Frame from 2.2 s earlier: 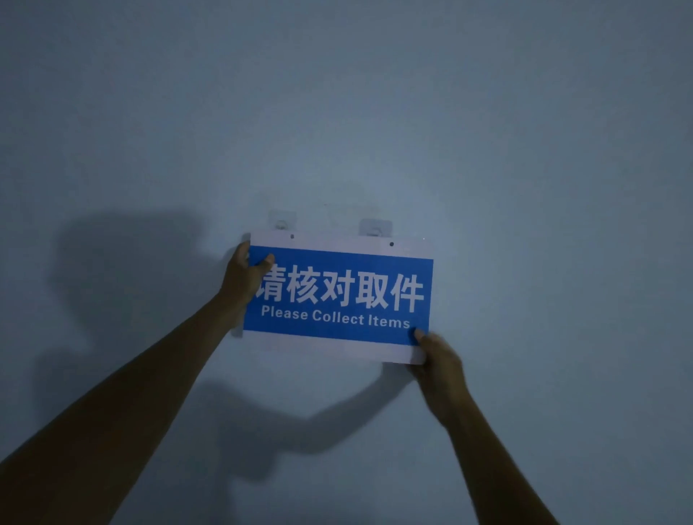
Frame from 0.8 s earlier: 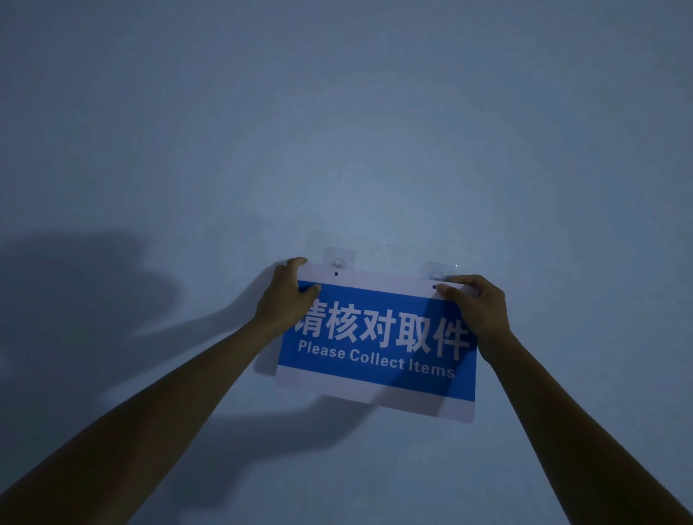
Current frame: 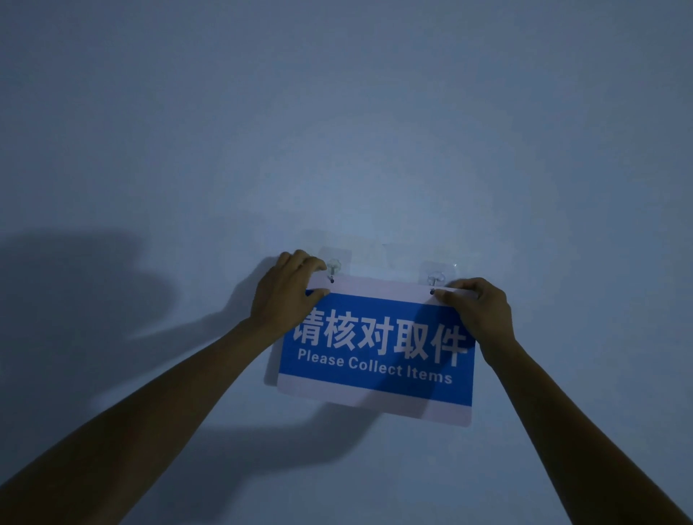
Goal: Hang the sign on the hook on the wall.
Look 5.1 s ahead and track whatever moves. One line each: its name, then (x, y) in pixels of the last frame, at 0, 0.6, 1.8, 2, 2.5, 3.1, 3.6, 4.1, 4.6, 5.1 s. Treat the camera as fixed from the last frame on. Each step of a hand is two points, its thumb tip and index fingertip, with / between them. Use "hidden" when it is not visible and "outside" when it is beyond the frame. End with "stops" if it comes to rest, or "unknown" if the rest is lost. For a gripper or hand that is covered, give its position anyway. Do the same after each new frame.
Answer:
left hand: (328, 290)/(320, 268) (333, 282)/(332, 277) (336, 291)/(326, 269) (328, 292)/(321, 268) (333, 300)/(322, 274) (330, 305)/(320, 269) (335, 309)/(321, 262) (334, 314)/(317, 273) (318, 379)/(317, 326) (304, 388)/(318, 339)
right hand: (440, 285)/(449, 287) (441, 290)/(466, 290) (432, 295)/(442, 290) (446, 297)/(463, 292) (456, 293)/(467, 292) (463, 297)/(466, 295) (460, 302)/(463, 292) (448, 331)/(460, 293) (424, 406)/(427, 346) (423, 410)/(427, 348)

